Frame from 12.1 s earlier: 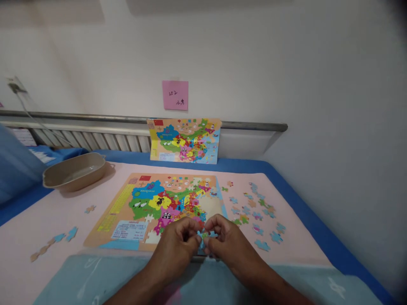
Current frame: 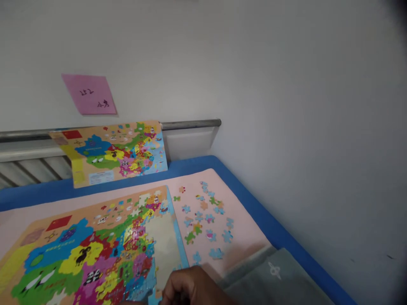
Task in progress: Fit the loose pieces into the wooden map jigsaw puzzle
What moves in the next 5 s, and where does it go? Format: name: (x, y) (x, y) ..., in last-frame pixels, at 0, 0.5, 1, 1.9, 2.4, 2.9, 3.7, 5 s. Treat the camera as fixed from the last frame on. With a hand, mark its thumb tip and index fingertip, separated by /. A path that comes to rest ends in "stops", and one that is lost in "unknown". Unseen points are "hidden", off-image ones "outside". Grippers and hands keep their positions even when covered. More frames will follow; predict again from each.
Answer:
blue and green puzzle section: (155, 297) (156, 295) (158, 293) (171, 271) (166, 267) (145, 278) outside outside
blue puzzle piece with pink patch: (209, 219) (209, 219) (209, 219) (203, 205) (113, 278) (106, 292) (113, 300) outside
right hand: outside outside/(173, 300) outside (176, 283)/(184, 281) (162, 268)/(178, 268) (139, 287)/(158, 282) outside outside

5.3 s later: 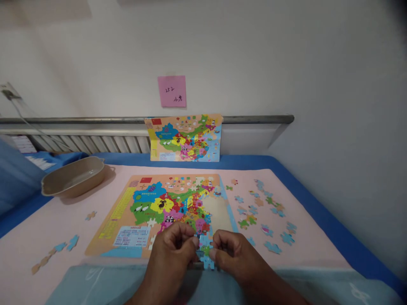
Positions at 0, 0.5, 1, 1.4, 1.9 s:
left hand: (199, 236)/(195, 238) (200, 238)/(195, 239) (204, 244)/(197, 232) (204, 243)/(198, 232) (205, 240)/(200, 234)
right hand: (209, 252)/(215, 256) (207, 251)/(216, 258) (207, 248)/(216, 255) (205, 242)/(215, 255) (206, 239)/(217, 253)

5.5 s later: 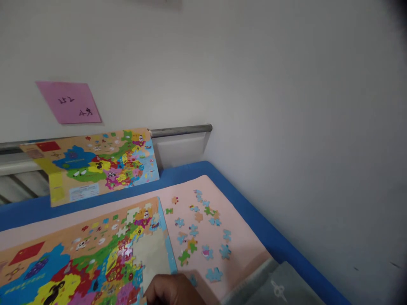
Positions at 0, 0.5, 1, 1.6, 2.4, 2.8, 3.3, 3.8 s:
blue and green puzzle section: hidden hidden (149, 288) (147, 288) (142, 303) outside outside outside
blue puzzle piece with pink patch: hidden hidden (135, 292) (133, 293) outside outside outside hidden
right hand: outside outside (152, 294)/(166, 291) (149, 302)/(160, 296) outside outside outside outside

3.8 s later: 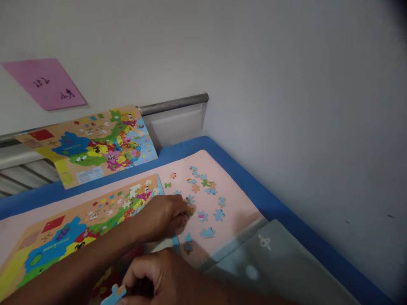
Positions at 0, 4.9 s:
light blue puzzle piece: (193, 169) (186, 177)
left hand: (183, 214)/(182, 221) (178, 181)/(182, 181)

